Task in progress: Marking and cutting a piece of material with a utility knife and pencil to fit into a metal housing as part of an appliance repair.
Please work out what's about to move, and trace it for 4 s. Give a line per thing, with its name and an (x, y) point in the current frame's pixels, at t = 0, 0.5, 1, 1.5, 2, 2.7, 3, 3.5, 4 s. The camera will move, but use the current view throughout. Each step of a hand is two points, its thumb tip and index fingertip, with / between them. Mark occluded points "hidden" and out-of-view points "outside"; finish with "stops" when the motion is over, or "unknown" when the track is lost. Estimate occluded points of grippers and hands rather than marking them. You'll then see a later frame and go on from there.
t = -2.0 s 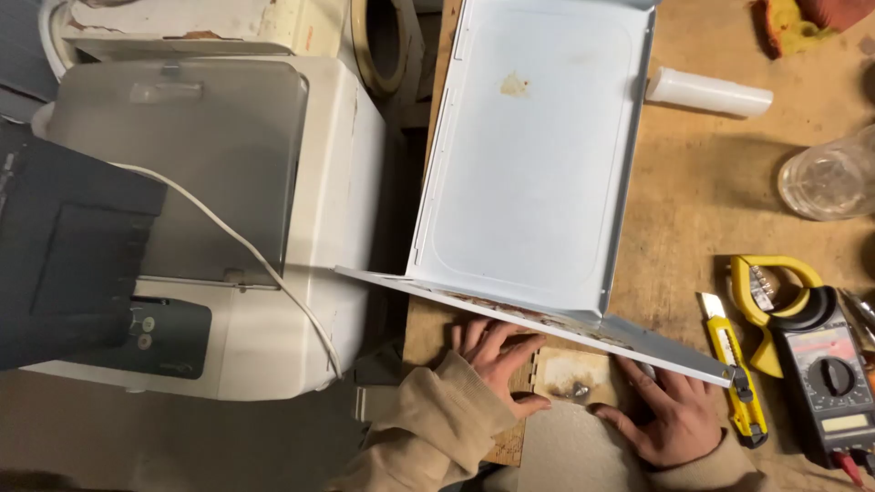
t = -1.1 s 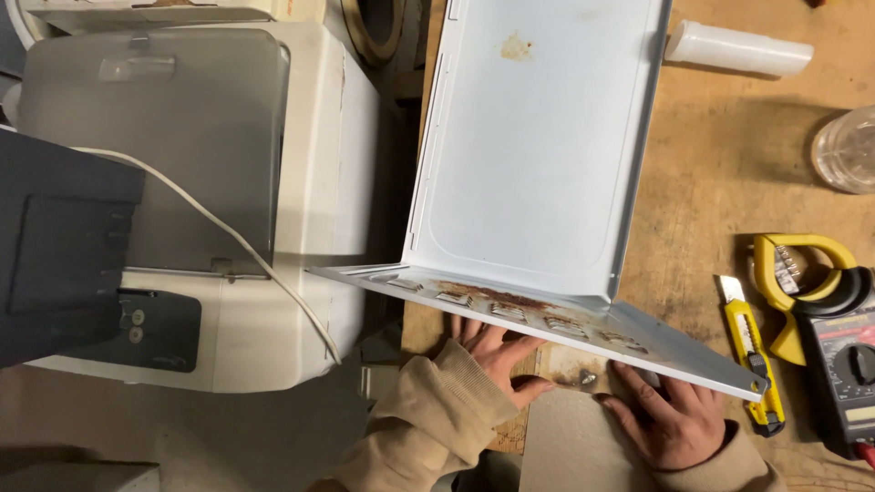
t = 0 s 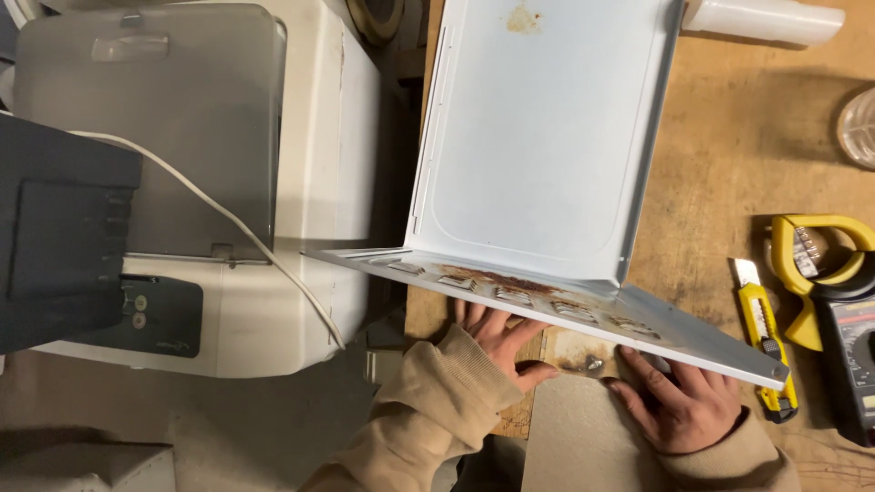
left hand: (554, 373)/(563, 309) (558, 370)/(563, 308) (557, 366)/(559, 315) (549, 369)/(561, 313) (553, 371)/(563, 319) (549, 358)/(598, 347) (554, 334)/(593, 345) (585, 353)/(606, 335) (579, 359)/(587, 349)

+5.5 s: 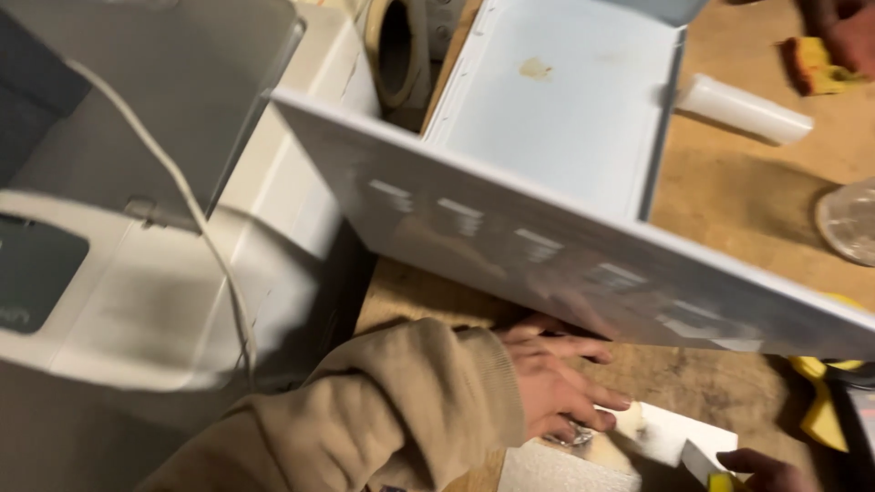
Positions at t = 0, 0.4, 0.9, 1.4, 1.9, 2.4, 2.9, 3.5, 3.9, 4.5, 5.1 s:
yellow utility knife: (722, 481) hidden hidden hidden hidden hidden (564, 442) (642, 443) (690, 443) (668, 448) (667, 452)
left hand: (566, 436)/(602, 426) (569, 417)/(603, 404) (569, 416)/(596, 401) (579, 422)/(603, 410) (549, 424)/(592, 429) (565, 432)/(598, 425) (577, 435)/(602, 419) (545, 427)/(590, 431) (546, 441)/(595, 435) (555, 437)/(586, 422) (572, 444)/(566, 388)
right hand: (751, 451)/(730, 450) (732, 418)/(719, 405) (586, 482)/(546, 430) outside/(540, 433) outside/(540, 447) outside/(544, 452) outside/(544, 457) outside/(570, 457) (647, 477)/(674, 422) (635, 482)/(647, 434) (639, 485)/(642, 424)

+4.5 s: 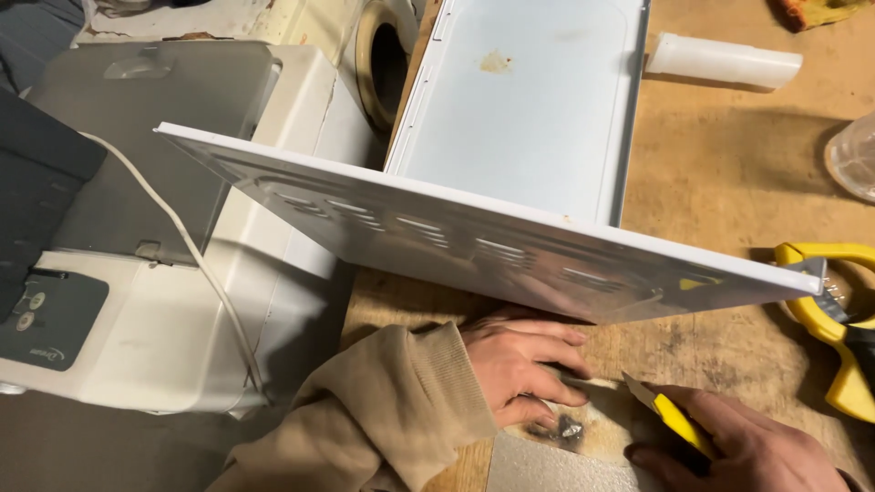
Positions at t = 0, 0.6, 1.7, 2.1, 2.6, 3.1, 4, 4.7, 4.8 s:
yellow utility knife: (686, 426) (687, 431) (692, 408) (694, 405) (693, 408) (693, 401) (693, 410) (585, 449) (584, 449)
left hand: (546, 423)/(576, 406) (561, 429)/(556, 374) (569, 407)/(546, 362) (571, 408)/(545, 362) (567, 417)/(544, 367) (573, 416)/(590, 416) (578, 428)/(590, 427) (569, 431)/(576, 424) (568, 436)/(571, 427)
right hand: (655, 464)/(664, 414) (661, 467)/(659, 404) (667, 453)/(659, 378) (668, 461)/(661, 389) (661, 460)/(663, 383) (665, 458)/(660, 383) (661, 457)/(674, 375) (623, 486)/(586, 459) (626, 490)/(586, 456)

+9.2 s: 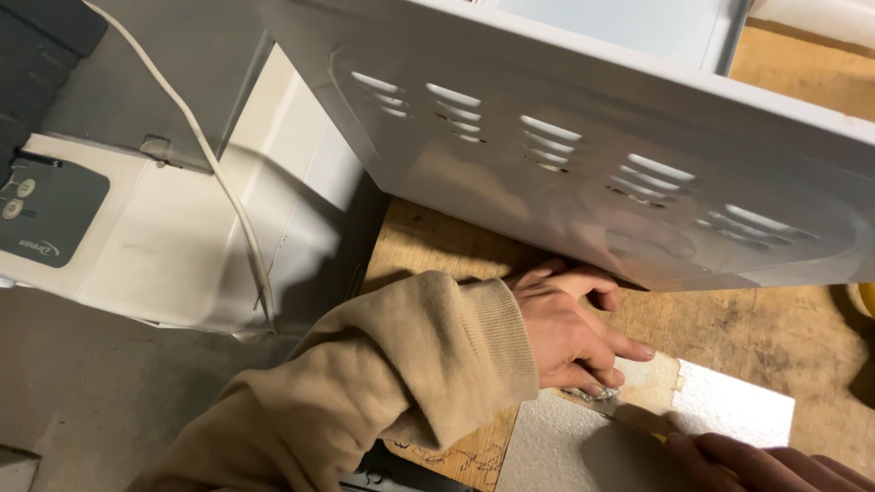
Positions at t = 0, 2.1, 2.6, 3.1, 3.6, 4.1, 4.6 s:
left hand: (591, 396)/(600, 392) (590, 404)/(621, 421) (587, 397)/(616, 414) (581, 405)/(619, 418) (578, 460)/(620, 416) (581, 460)/(619, 419) (583, 466)/(620, 425)

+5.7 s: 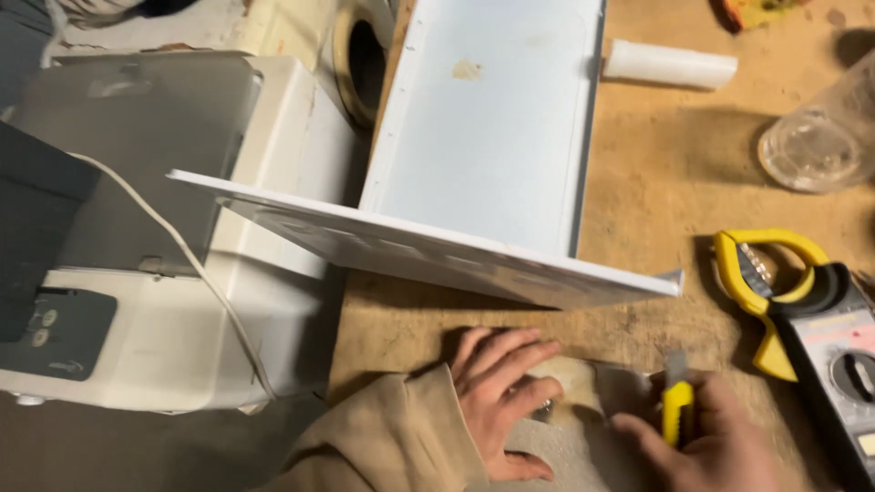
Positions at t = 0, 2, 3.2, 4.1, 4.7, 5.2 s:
yellow utility knife: (677, 414) (624, 431) outside outside outside outside
left hand: (564, 473)/(555, 393) (535, 410)/(534, 396) (569, 442)/(575, 428) (560, 438)/(598, 426) stops
right hand: (626, 432)/(653, 388) (581, 455)/(619, 396) outside outside/(619, 467) outside/(617, 464) outside/(617, 464)

